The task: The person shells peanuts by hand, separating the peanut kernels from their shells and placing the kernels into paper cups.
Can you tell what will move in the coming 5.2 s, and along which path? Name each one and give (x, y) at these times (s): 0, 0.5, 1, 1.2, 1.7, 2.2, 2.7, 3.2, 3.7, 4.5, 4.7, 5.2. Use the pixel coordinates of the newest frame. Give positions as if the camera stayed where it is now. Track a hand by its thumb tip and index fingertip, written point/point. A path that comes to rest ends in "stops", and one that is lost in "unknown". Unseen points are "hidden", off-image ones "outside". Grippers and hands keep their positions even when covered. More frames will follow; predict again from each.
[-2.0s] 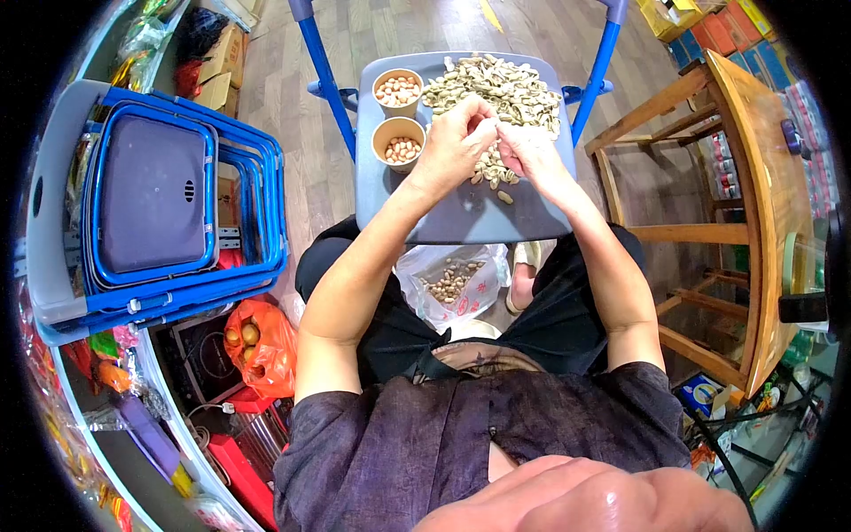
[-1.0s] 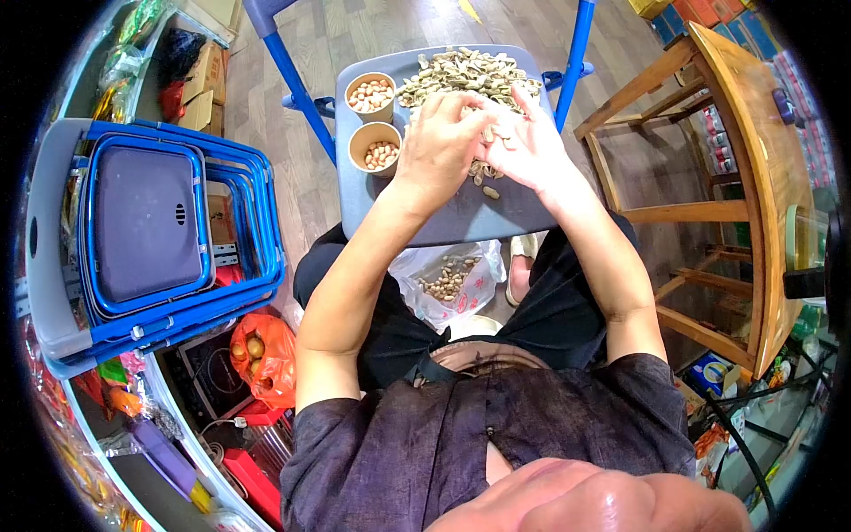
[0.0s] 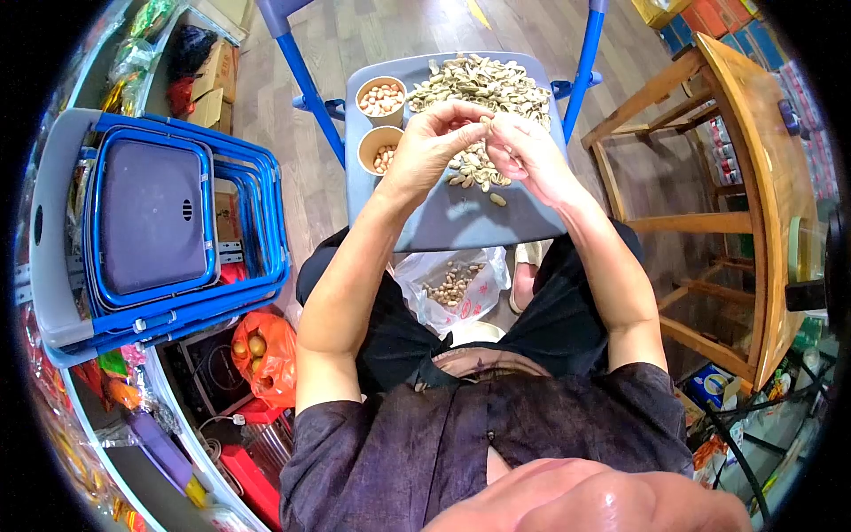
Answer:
peanut pod: (487, 121) (483, 122) (478, 127) (478, 133) (485, 144) (485, 146) (487, 145) (475, 130) (477, 125) (488, 155) hidden hidden
left hand: (483, 130)/(489, 117) (481, 131)/(482, 120) (477, 134)/(473, 128) (474, 140)/(471, 135) (483, 151)/(476, 143) (482, 155)/(474, 143) (483, 152)/(480, 145) (465, 127)/(470, 116) (469, 125)/(480, 118) (478, 152)/(486, 145) (444, 150)/(459, 140) (410, 151)/(423, 142)
right hand: (500, 121)/(492, 141) (495, 125)/(480, 134) (489, 127)/(485, 152) (491, 128)/(494, 160) (491, 139)/(497, 165) (490, 144)/(494, 168) (481, 143)/(476, 164) (494, 140)/(484, 147) (487, 128)/(481, 144) (495, 163)/(493, 161) (495, 160)/(496, 161) (527, 116)/(489, 119)

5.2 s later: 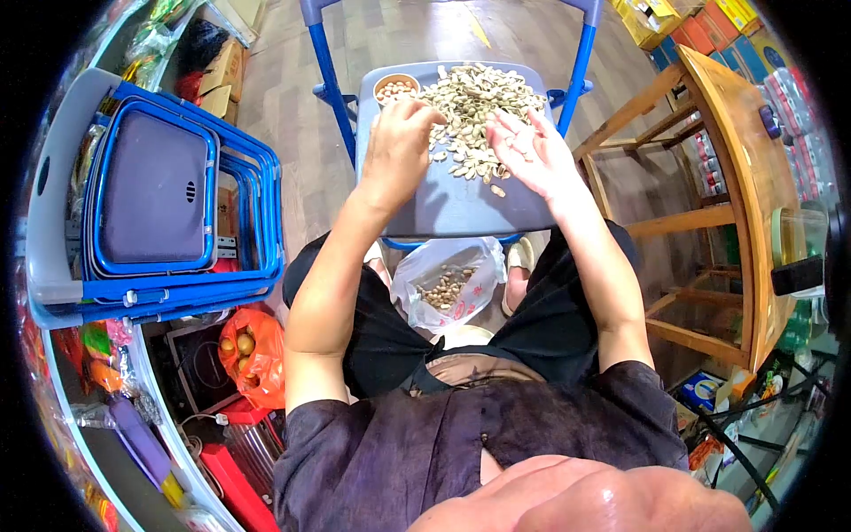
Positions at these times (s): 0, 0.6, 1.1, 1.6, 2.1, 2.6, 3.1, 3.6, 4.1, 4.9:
peanut pod: hidden (500, 144) (496, 131) (495, 127) (493, 131) (499, 141) (510, 138) (510, 133) (524, 150) (478, 117)
left hand: (428, 130)/(441, 122) (491, 148)/(494, 136) (489, 137)/(487, 131) (492, 133)/(495, 125) (493, 136)/(491, 131) (497, 147)/(497, 142) (506, 142)/(505, 139) (506, 136)/(502, 133) (519, 151)/(515, 149) (469, 114)/(479, 115)
right hand: (528, 110)/(495, 112) (516, 106)/(474, 115) (504, 128)/(495, 148) (506, 130)/(490, 146) (503, 131)/(495, 154) (509, 134)/(500, 162) (515, 131)/(509, 157) (515, 127)/(509, 154) (526, 141)/(513, 163) (530, 138)/(531, 168)

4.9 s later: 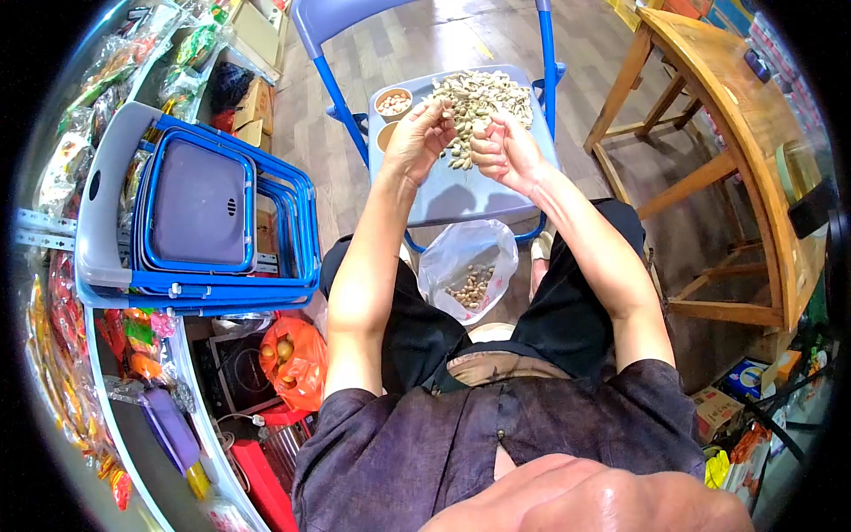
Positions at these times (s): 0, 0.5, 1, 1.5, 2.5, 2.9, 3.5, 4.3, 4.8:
peanut pod: (445, 105) (416, 104) hidden hidden hidden hidden hidden hidden hidden
peanut pod: hidden hidden hidden hidden hidden (471, 126) (457, 111) (472, 117) (480, 128)
left hand: (437, 104)/(447, 104) (405, 98)/(415, 101) (383, 111)/(388, 117) (436, 124)/(443, 118) (395, 123)/(398, 115) (463, 135)/(465, 126) (450, 108)/(463, 108) (471, 123)/(466, 117) (483, 133)/(485, 127)
right hand: (490, 112)/(496, 137) (485, 116)/(480, 139) (469, 119)/(465, 142) (461, 109)/(457, 132) (485, 102)/(469, 113) (494, 90)/(457, 100) (493, 98)/(479, 117) (479, 114)/(479, 134) (483, 127)/(484, 147)

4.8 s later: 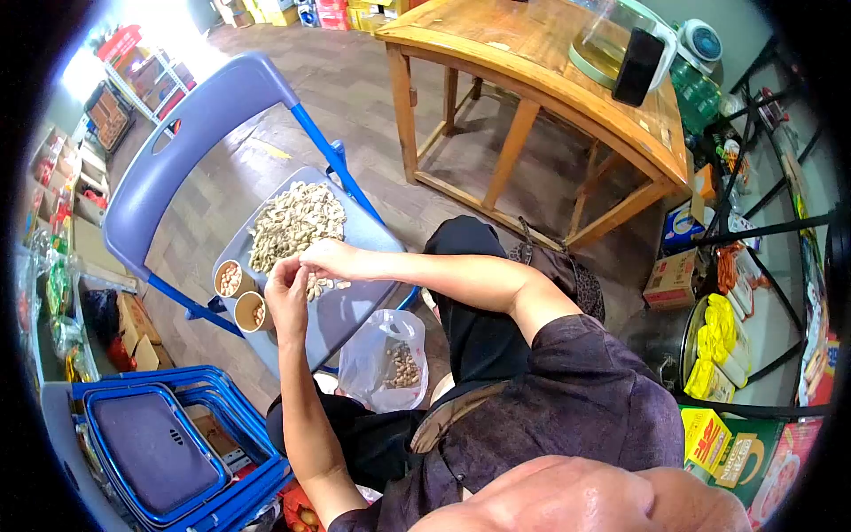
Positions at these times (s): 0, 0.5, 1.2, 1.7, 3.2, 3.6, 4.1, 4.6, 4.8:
left hand: (306, 265)/(305, 258) (311, 265)/(309, 256) (307, 268)/(305, 266) (308, 273)/(306, 271) (313, 272)/(312, 267) (303, 273)/(300, 265) (279, 273)/(280, 267) (235, 312)/(233, 315) (239, 313)/(235, 318)
right hand: (302, 261)/(315, 276) (313, 267)/(319, 269) (300, 254)/(314, 273) (302, 265)/(320, 274) (305, 270)/(315, 280) (296, 265)/(309, 279) (294, 265)/(306, 269) (297, 229)/(284, 259) (296, 223)/(276, 255)

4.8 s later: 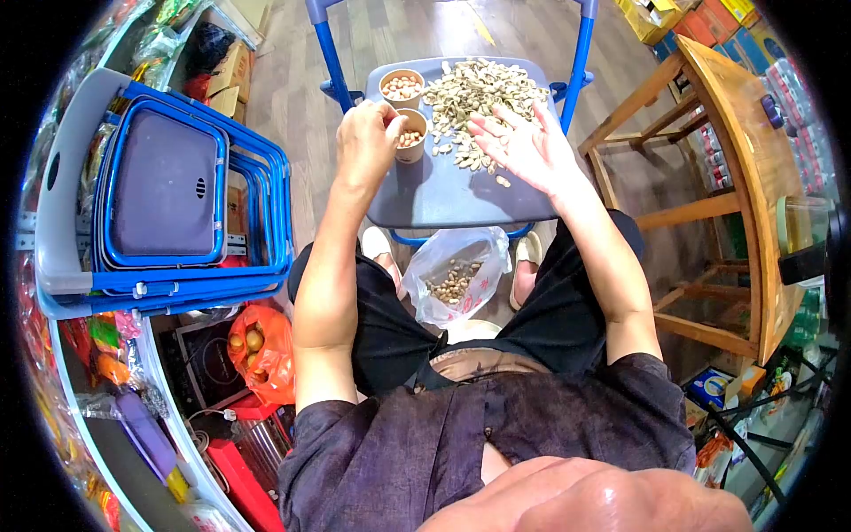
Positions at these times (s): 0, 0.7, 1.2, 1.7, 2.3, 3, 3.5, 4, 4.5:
left hand: (403, 121)/(392, 123) (483, 144)/(487, 138) (414, 122)/(422, 114) (500, 150)/(500, 141) (496, 140)/(493, 134) (491, 148)/(492, 142) (489, 145)/(486, 142) (494, 149)/(492, 145) (496, 140)/(496, 138)
right hand: (534, 101)/(490, 106) (546, 102)/(503, 106) (548, 100)/(506, 105) (533, 104)/(492, 110) (509, 128)/(495, 148) (500, 139)/(500, 163) (494, 142)/(497, 161) (498, 134)/(502, 159) (508, 134)/(505, 154)

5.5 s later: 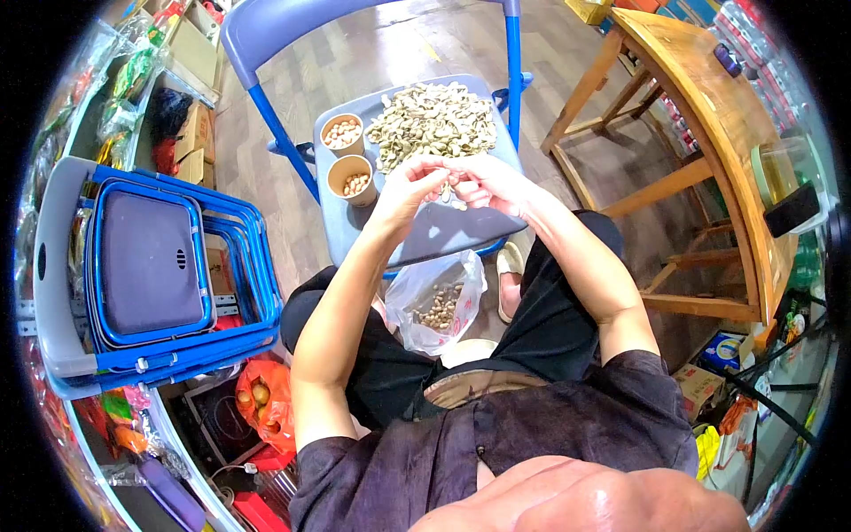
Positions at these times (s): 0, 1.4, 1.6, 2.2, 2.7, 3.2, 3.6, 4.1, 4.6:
translucent plastic bag of peanuts: (435, 302) (435, 302) (435, 302) (435, 302) (432, 307) (435, 294) (444, 312) (449, 343) (441, 355)
left hand: (446, 175)/(451, 168) (445, 171)/(446, 168) (441, 175)/(445, 172) (345, 165)/(342, 158) (432, 231)/(436, 227) (448, 317)/(451, 312) (437, 365)/(437, 355) (482, 322)/(488, 309) (452, 304)/(458, 282)
right hand: (446, 160)/(465, 182) (448, 161)/(452, 182) (446, 163)/(450, 186) (449, 164)/(450, 168) (448, 270)/(475, 256) (468, 278)/(480, 269) (484, 315)/(474, 313) (494, 346)/(481, 339) (483, 383)/(474, 381)

